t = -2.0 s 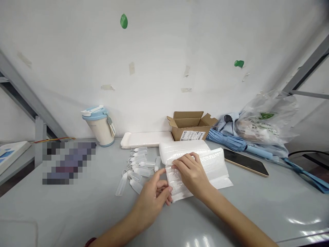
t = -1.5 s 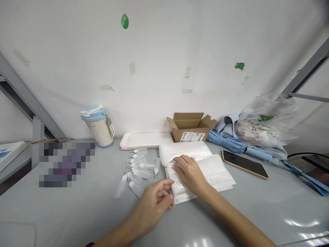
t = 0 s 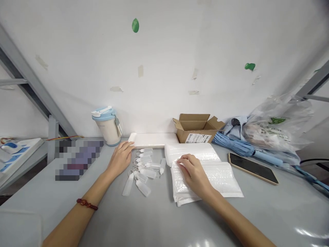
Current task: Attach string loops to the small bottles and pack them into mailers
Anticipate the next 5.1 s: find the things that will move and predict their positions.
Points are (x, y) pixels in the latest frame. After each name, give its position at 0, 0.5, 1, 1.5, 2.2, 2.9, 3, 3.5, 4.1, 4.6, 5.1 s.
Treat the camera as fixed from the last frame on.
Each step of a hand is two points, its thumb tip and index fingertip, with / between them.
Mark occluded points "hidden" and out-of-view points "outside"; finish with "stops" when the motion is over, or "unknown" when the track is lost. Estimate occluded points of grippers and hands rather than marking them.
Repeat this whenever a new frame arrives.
white bubble mailer: (153, 139) (153, 139) (153, 139) (153, 138) (174, 152) (185, 174) (188, 180) (191, 172) (192, 172) (193, 174) (194, 173)
small translucent bottle: (143, 188) (143, 188) (143, 188) (143, 188) (143, 188) (143, 188) (143, 188) (143, 188) (148, 169) (157, 165) (162, 167)
left hand: (129, 152)/(137, 148) (127, 155)/(138, 148) (129, 154)/(136, 146) (127, 148)/(131, 138) (145, 168)/(154, 164) (165, 176)/(161, 185) (168, 181)/(161, 192) (143, 181)/(142, 184) (150, 173)/(151, 172) (157, 168)/(161, 158) (159, 168)/(163, 160)
right hand: (182, 164)/(177, 164) (183, 165)/(177, 165) (182, 165)/(177, 166) (176, 168)/(175, 159) (194, 162)/(181, 150) (178, 189)/(167, 165) (176, 196)/(166, 167) (181, 184)/(176, 157) (177, 178)/(178, 153) (175, 180)/(174, 160) (176, 175)/(175, 158)

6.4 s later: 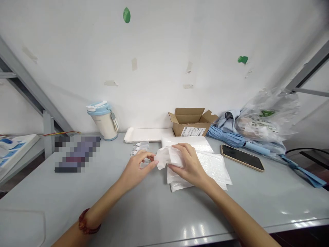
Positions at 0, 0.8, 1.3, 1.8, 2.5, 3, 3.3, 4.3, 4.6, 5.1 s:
white bubble mailer: (188, 163) (186, 165) (179, 168) (174, 160) (186, 146) (185, 147) (181, 151) stops
small translucent bottle: hidden hidden hidden hidden (161, 157) (155, 165) (145, 149) hidden hidden hidden
left hand: (157, 160)/(156, 159) (156, 160)/(152, 149) (160, 167)/(155, 166) (154, 158)/(150, 160) (160, 174)/(168, 171) (148, 153)/(147, 151) (135, 146)/(133, 143) (135, 154)/(136, 153) (136, 168)/(133, 164) (130, 169)/(130, 164)
right hand: (170, 164)/(172, 147) (167, 171)/(167, 152) (169, 178)/(162, 156) (178, 164)/(169, 152) (183, 151)/(185, 139) (182, 152)/(182, 140) (180, 157)/(178, 144) stops

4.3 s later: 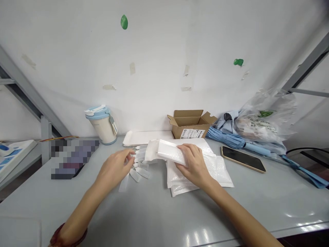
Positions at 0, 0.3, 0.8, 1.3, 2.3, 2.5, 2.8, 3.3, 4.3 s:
white bubble mailer: (180, 155) (180, 154) (180, 154) (179, 154) (177, 159) (176, 161) (174, 164) (174, 163) (175, 159)
small translucent bottle: (124, 184) (124, 184) (122, 184) (133, 154) hidden hidden hidden hidden hidden
left hand: (134, 158)/(136, 157) (135, 172)/(133, 168) (129, 173)/(129, 168) (133, 148)/(129, 137) (148, 156)/(153, 155) (151, 161)/(151, 159) (154, 165)/(143, 161) (154, 165)/(154, 159) (161, 167)/(164, 164)
right hand: (179, 161)/(177, 149) (180, 160)/(178, 148) (179, 160)/(178, 148) (180, 161)/(178, 148) (178, 166)/(173, 153) (177, 167)/(172, 153) (175, 171)/(169, 155) (180, 165)/(169, 155) (173, 168)/(163, 161)

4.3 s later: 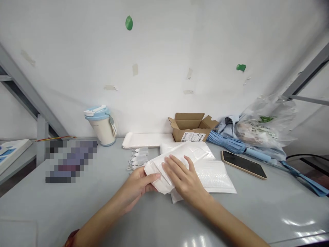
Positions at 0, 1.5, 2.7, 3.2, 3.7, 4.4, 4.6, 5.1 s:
white bubble mailer: (176, 164) (207, 164) (225, 158) (212, 156) (208, 159) (199, 157) stops
white bubble mailer: (148, 140) (148, 140) (148, 140) (148, 140) (148, 140) (150, 138) (148, 133) (146, 136)
left hand: (162, 172)/(164, 169) (154, 171)/(162, 167) (174, 142)/(164, 150) (168, 147)/(162, 153) (167, 148)/(161, 155) (134, 143)/(135, 146) (131, 137)/(132, 139) (116, 143)/(116, 144)
right hand: (174, 173)/(164, 165) (182, 159)/(174, 155) (191, 152)/(186, 145) (188, 154)/(183, 150) (180, 158)/(180, 146) stops

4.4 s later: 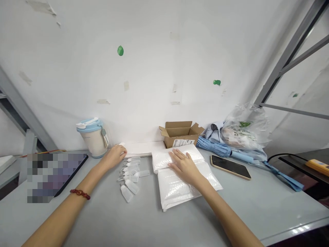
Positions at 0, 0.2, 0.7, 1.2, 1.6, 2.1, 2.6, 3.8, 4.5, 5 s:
white bubble mailer: (142, 147) (139, 142) (137, 145) (143, 151) (166, 156) (165, 169) (166, 177) (169, 167) (169, 166) (166, 168)
small translucent bottle: (126, 193) (126, 193) (126, 193) (126, 193) (126, 193) (126, 193) hidden (127, 193) (135, 198) (133, 169)
left hand: (126, 152)/(127, 156) (123, 147)/(124, 149) (107, 154)/(108, 154) (117, 160)/(120, 158) (139, 169)/(139, 159) (144, 176)/(147, 176) (146, 180)/(143, 191) (122, 188)/(126, 188) (133, 198)/(133, 196) (136, 170)/(137, 164)
right hand: (170, 163)/(169, 153) (169, 163)/(169, 153) (170, 163)/(171, 153) (170, 164)/(167, 151) (178, 165)/(165, 154) (164, 187)/(154, 163) (162, 196)/(152, 165) (166, 178)/(159, 159) (165, 179)/(161, 156) (164, 181)/(164, 152)

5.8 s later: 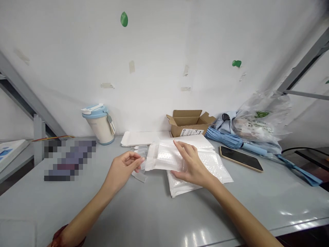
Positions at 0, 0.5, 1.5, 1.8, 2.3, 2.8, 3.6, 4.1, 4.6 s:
white bubble mailer: (178, 158) (178, 159) (179, 158) (179, 158) (179, 157) (179, 161) (178, 164) (178, 169) (176, 169)
small translucent bottle: (139, 176) (139, 176) (141, 179) (143, 176) (137, 149) (153, 162) hidden hidden hidden
left hand: (145, 158)/(140, 159) (150, 165)/(150, 168) (139, 181)/(149, 180) (142, 178)/(153, 175) (130, 151)/(130, 147) (150, 166)/(152, 162) (152, 165)/(154, 158) (158, 177)/(160, 173) unknown
right hand: (173, 170)/(173, 140) (174, 170)/(174, 140) (174, 166)/(175, 141) (175, 166)/(176, 142) (176, 166)/(178, 139) (175, 168)/(174, 144) (175, 171)/(173, 146) (177, 177)/(170, 150) (173, 176)/(160, 159)

